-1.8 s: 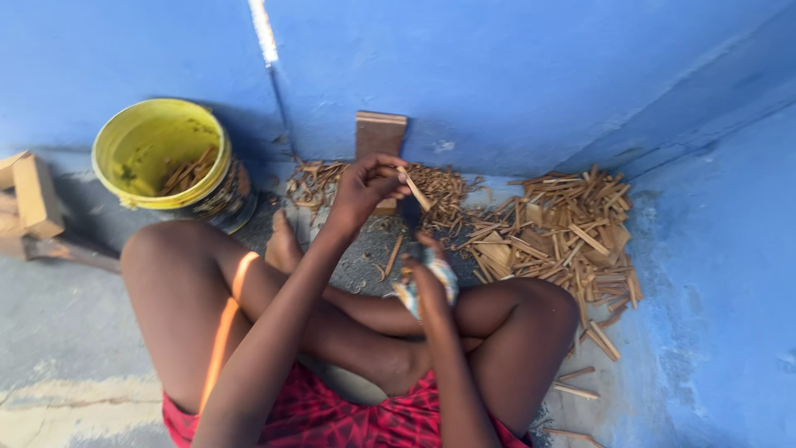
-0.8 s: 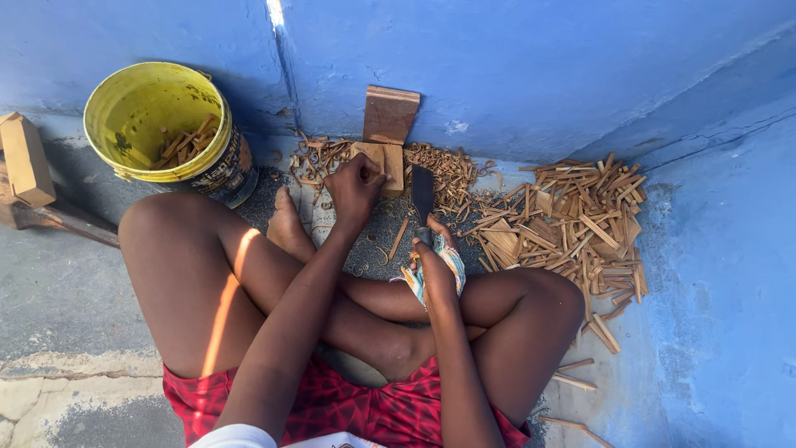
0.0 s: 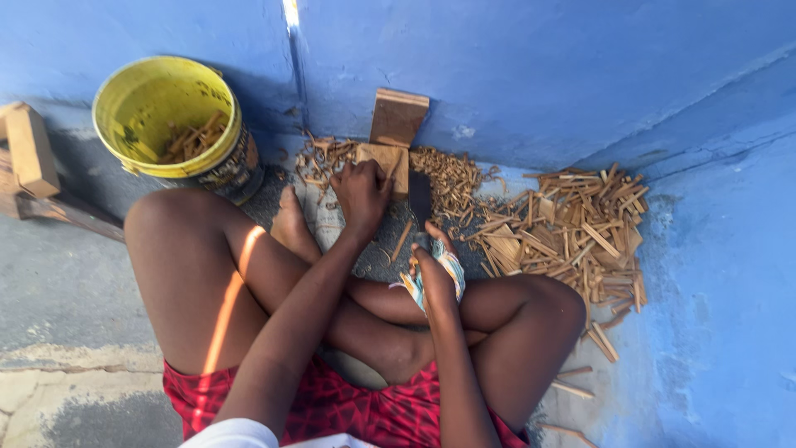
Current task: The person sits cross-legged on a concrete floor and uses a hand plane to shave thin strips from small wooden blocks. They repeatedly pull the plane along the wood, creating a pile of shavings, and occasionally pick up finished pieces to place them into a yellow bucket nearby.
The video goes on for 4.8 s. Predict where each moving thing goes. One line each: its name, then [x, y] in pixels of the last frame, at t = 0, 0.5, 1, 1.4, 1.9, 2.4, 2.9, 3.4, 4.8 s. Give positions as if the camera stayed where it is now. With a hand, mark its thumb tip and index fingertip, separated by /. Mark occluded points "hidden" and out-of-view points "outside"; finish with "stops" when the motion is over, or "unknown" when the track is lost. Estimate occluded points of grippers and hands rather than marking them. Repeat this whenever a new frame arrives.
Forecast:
wide dark-bladed chisel with cloth-wrapped handle: [420, 221] [416, 221] [414, 222] [418, 221] [401, 212] [396, 206] [397, 204] [411, 206] [414, 219]
small thin wooden stick: [391, 172] [391, 165] [394, 165] [395, 168] [400, 156] [400, 156] [400, 156] hidden [389, 162]
left hand: [391, 180]/[380, 179] [388, 178]/[378, 177] [391, 183]/[372, 159] [391, 192]/[365, 143] [396, 238]/[405, 199] [387, 225]/[402, 189] [393, 215]/[405, 182] [384, 208]/[387, 166] [385, 179]/[382, 169]
right hand: [413, 248]/[423, 224] [409, 248]/[419, 224] [412, 251]/[419, 224] [419, 251]/[423, 225] [405, 252]/[410, 229] [394, 247]/[399, 226] [390, 229]/[399, 211] [411, 223]/[419, 207] [413, 241]/[418, 220]

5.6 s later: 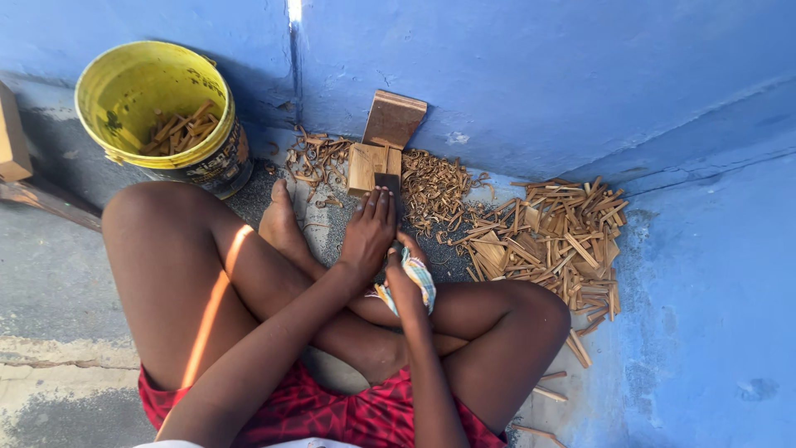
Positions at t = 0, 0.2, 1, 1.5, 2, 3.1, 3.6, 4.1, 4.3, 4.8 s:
wide dark-bladed chisel with cloth-wrapped handle: [391, 220] [390, 216] [379, 202] [387, 215] [400, 223] [397, 222] [395, 217] [394, 219] [395, 216] [391, 209]
small thin wooden stick: [386, 162] [386, 162] [372, 148] [362, 139] [379, 160] [393, 155] stops
left hand: [384, 245]/[384, 195] [382, 239]/[385, 189] [373, 219]/[386, 183] [357, 151]/[351, 130] [374, 174]/[363, 167] [377, 204]/[361, 152] [372, 192]/[368, 173] [380, 189]/[357, 150] [375, 192]/[362, 150] [385, 238]/[396, 195]
right hand: [391, 249]/[392, 232] [391, 251]/[393, 234] [380, 230]/[384, 214] [389, 239]/[391, 218] [401, 249]/[403, 226] [399, 246]/[401, 224] [398, 245]/[400, 221] [398, 247]/[398, 223] [395, 241]/[402, 216] [388, 243]/[394, 221]

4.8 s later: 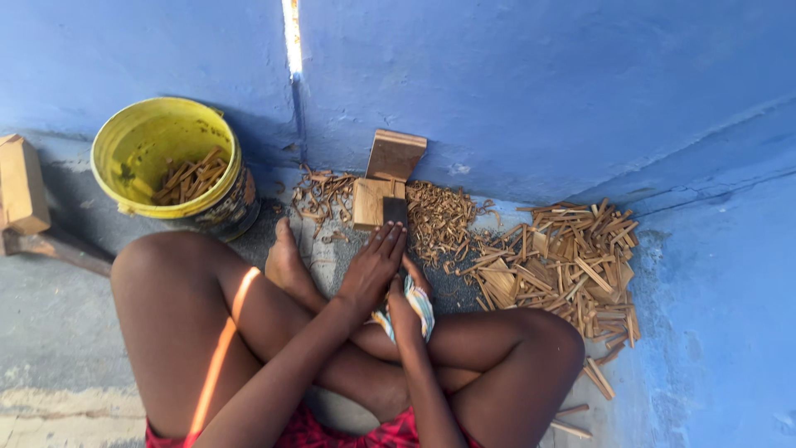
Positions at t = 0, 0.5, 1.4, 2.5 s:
left hand: [389, 273]/[400, 230] [388, 259]/[401, 225] [388, 271]/[405, 237] [387, 252]/[408, 218]

